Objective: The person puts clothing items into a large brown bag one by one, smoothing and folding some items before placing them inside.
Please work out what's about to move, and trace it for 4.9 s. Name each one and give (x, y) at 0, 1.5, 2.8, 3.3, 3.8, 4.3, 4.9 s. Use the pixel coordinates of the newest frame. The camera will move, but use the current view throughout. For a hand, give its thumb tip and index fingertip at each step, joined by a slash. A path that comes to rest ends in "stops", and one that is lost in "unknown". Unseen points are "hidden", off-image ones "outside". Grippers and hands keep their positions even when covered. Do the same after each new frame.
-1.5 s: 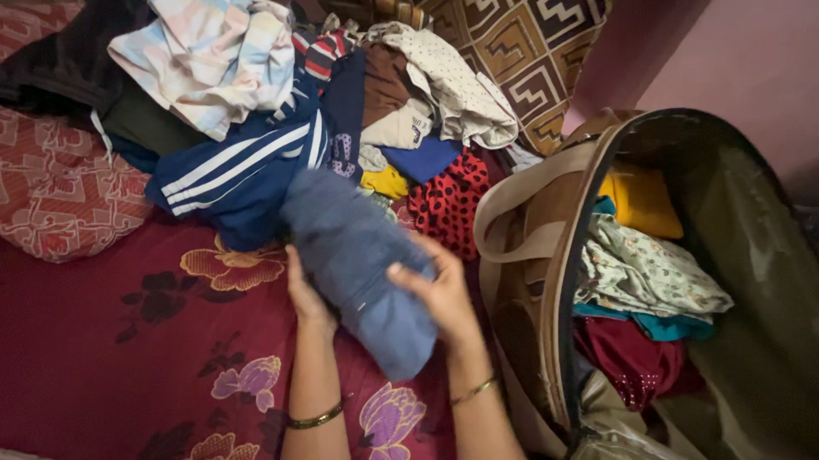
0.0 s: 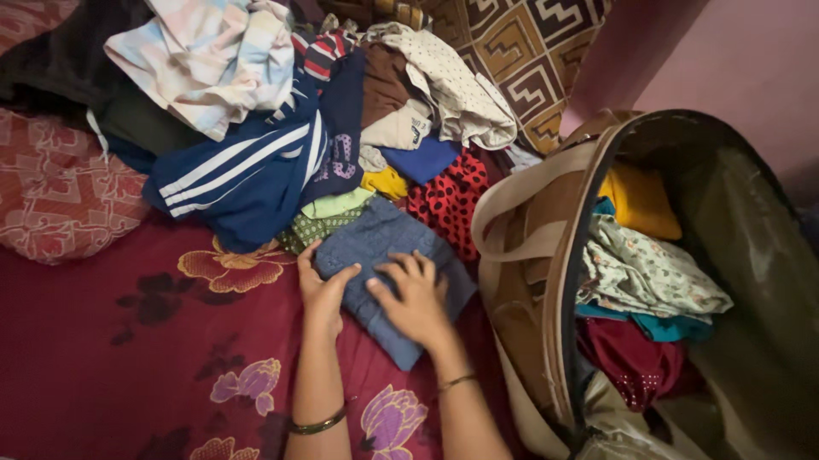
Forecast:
blue denim garment: (390, 271) (387, 259) (390, 257) (390, 270) (390, 269) (393, 272) (386, 250)
left hand: (358, 267)/(320, 239) (358, 258)/(319, 242) (352, 259)/(317, 245) (352, 256)/(315, 246) (377, 265)/(318, 240) (384, 269)/(320, 246) (335, 246)/(349, 243)
right hand: (369, 288)/(378, 267) (407, 315)/(400, 318) (382, 309)/(395, 268) (445, 266)/(457, 262) (438, 267)/(455, 254) (419, 285)/(438, 258) (402, 294)/(405, 246)

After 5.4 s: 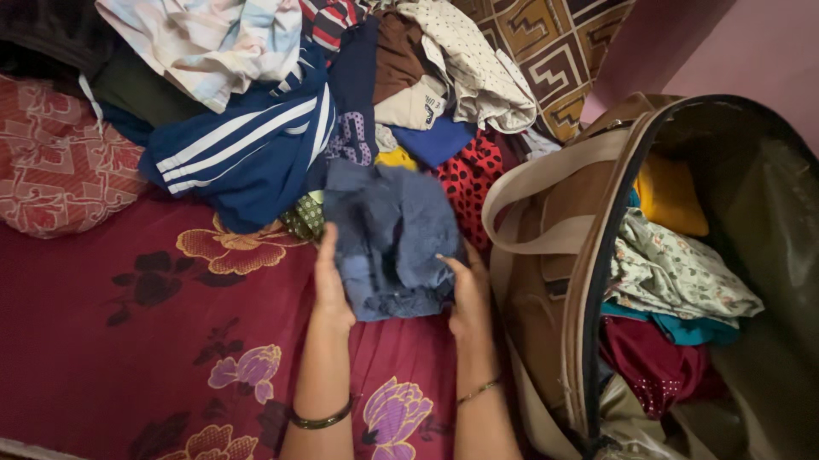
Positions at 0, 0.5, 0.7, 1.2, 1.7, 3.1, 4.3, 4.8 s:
left hand: (332, 229)/(366, 223) (371, 246)/(364, 229) (376, 255)/(363, 231) (366, 247)/(370, 235) (363, 226)/(341, 209) (378, 185)/(364, 181) (375, 228)/(360, 233) (449, 249)/(447, 224)
right hand: (446, 257)/(453, 233) (431, 245)/(452, 233) (454, 240)/(459, 218) (359, 330)/(400, 237) (360, 322)/(384, 241) (364, 323)/(383, 248) (376, 275)/(375, 257) (371, 305)/(371, 275)

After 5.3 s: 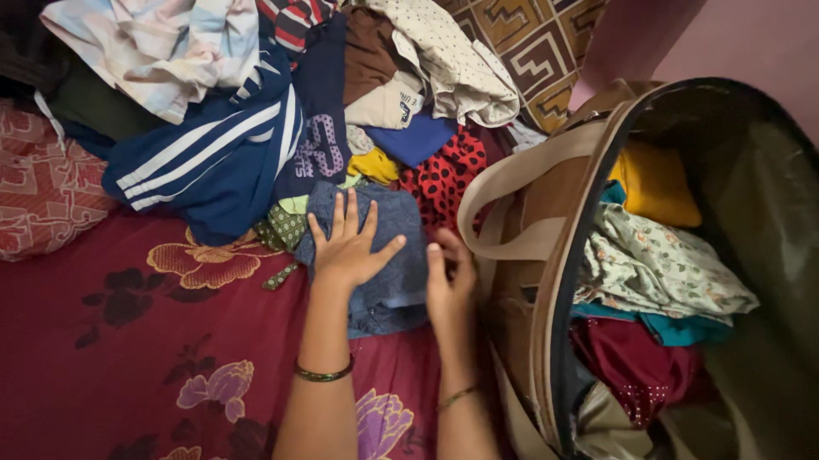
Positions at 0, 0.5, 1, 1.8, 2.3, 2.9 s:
blue denim garment: (367, 258) (372, 257) (386, 251) (655, 293) (668, 339) (678, 351)
left hand: (404, 240)/(370, 201) (398, 230)/(380, 203) (308, 223)/(325, 215) (390, 305)/(381, 279) (416, 326)/(407, 301) outside
right hand: (429, 254)/(437, 243) (433, 255)/(399, 240) (402, 277)/(420, 255) (730, 308)/(719, 312) (708, 348)/(723, 281) (627, 373)/(619, 315)

